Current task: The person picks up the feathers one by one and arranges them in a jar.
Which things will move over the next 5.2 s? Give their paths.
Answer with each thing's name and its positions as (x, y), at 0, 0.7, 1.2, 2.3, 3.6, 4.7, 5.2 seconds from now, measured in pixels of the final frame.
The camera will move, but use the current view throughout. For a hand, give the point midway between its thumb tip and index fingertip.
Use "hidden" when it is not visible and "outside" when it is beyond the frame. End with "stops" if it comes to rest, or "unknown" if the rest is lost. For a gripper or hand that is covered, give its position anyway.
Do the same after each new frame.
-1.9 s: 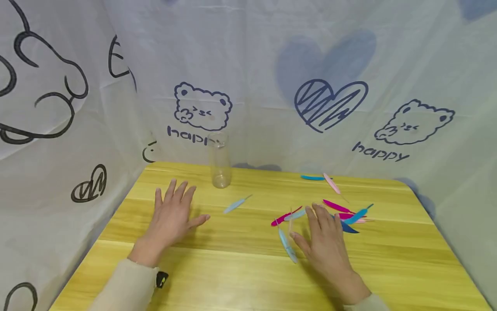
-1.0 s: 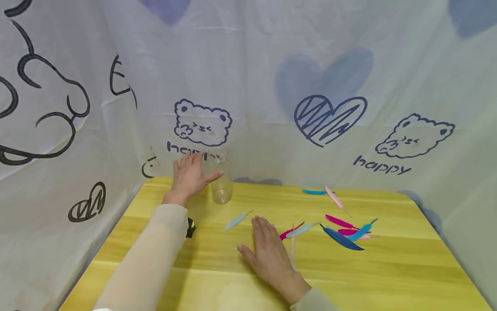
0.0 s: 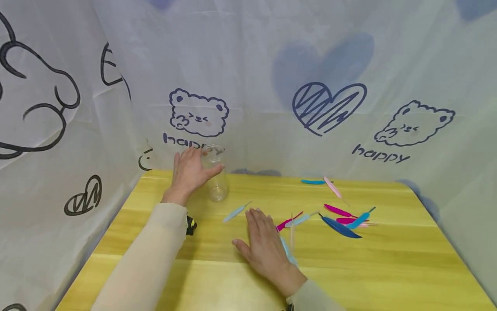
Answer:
clear plastic jar: (216, 175) (210, 199) (219, 221) (230, 235) stops
left hand: (215, 160) (209, 185) (216, 207) (230, 221) stops
right hand: (240, 222) (229, 228) (226, 234) (238, 249) (238, 249) (272, 234) (258, 216)

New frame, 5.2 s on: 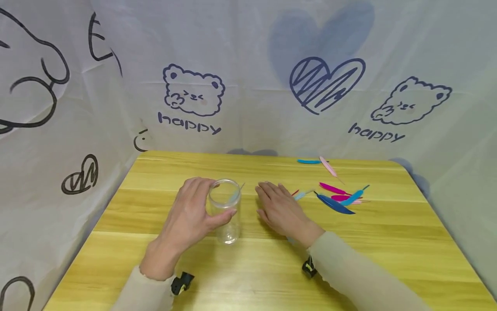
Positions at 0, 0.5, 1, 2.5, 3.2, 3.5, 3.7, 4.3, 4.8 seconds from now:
light blue feather: (234, 196) (235, 196) (255, 189) (274, 182) stops
right hand: (255, 197) (235, 200) (253, 191) (279, 178) (280, 182) (278, 184) (277, 183) (278, 181) (277, 178)

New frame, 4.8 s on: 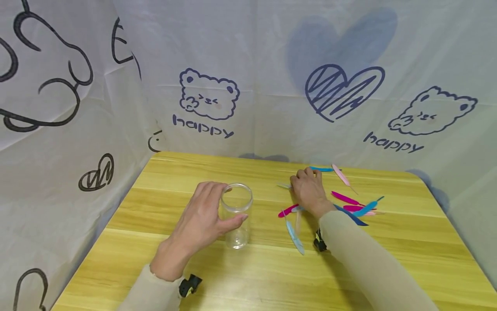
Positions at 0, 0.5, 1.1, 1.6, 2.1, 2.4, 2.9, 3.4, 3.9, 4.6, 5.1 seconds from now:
light blue feather: (285, 187) (286, 176) (285, 174) (280, 173) (269, 173) (257, 172) (230, 172) (217, 173) (222, 185) (229, 187) hidden
right hand: (288, 184) (288, 179) (288, 175) (282, 174) (273, 175) (263, 174) (237, 175) (224, 183) (228, 190) (234, 190) (236, 189)

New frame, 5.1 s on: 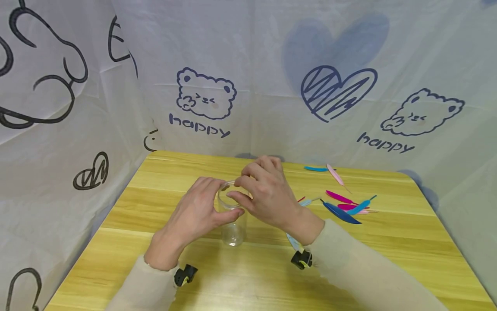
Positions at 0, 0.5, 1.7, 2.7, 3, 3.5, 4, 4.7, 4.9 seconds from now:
light blue feather: (293, 240) (293, 240) (293, 240) (293, 240) (290, 227) (278, 217) (280, 212) stops
light blue feather: (305, 203) hidden (304, 202) (325, 203) stops
right hand: (233, 187) (266, 181) (288, 215) (291, 227) (283, 234) (273, 221) (285, 204) (285, 211) (284, 211)

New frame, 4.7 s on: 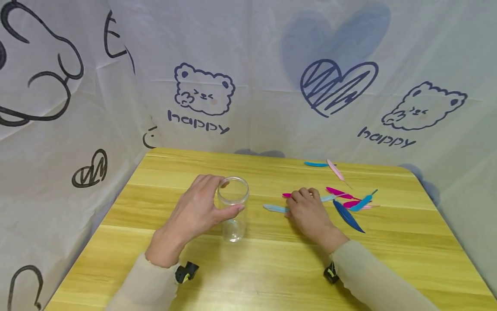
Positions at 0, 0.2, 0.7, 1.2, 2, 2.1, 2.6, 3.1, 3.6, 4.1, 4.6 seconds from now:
light blue feather: (277, 209) (277, 209) (277, 209) (278, 210) (279, 211) (279, 211) (280, 202) (287, 187) (285, 179) (275, 173) (254, 161)
right hand: (285, 207) (284, 207) (283, 205) (284, 205) (285, 204) (285, 203) (286, 198) (293, 188) (292, 180) (283, 175) (261, 166)

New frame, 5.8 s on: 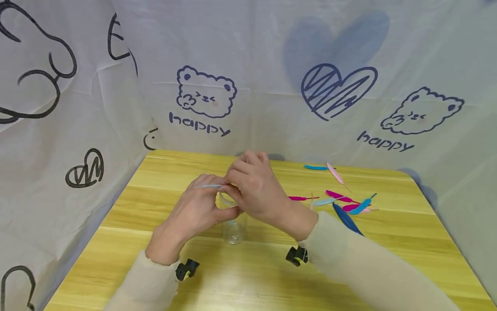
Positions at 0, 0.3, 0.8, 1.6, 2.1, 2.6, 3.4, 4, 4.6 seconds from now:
light blue feather: (210, 186) (215, 185) (235, 221) stops
pale peach feather: (312, 217) (312, 217) (312, 217) (312, 217) (312, 217) (312, 217) (307, 213) (306, 214) (286, 211)
right hand: (222, 184) (225, 184) (225, 184) (247, 177) (293, 177) (312, 202) (293, 223) (318, 219) (297, 226)

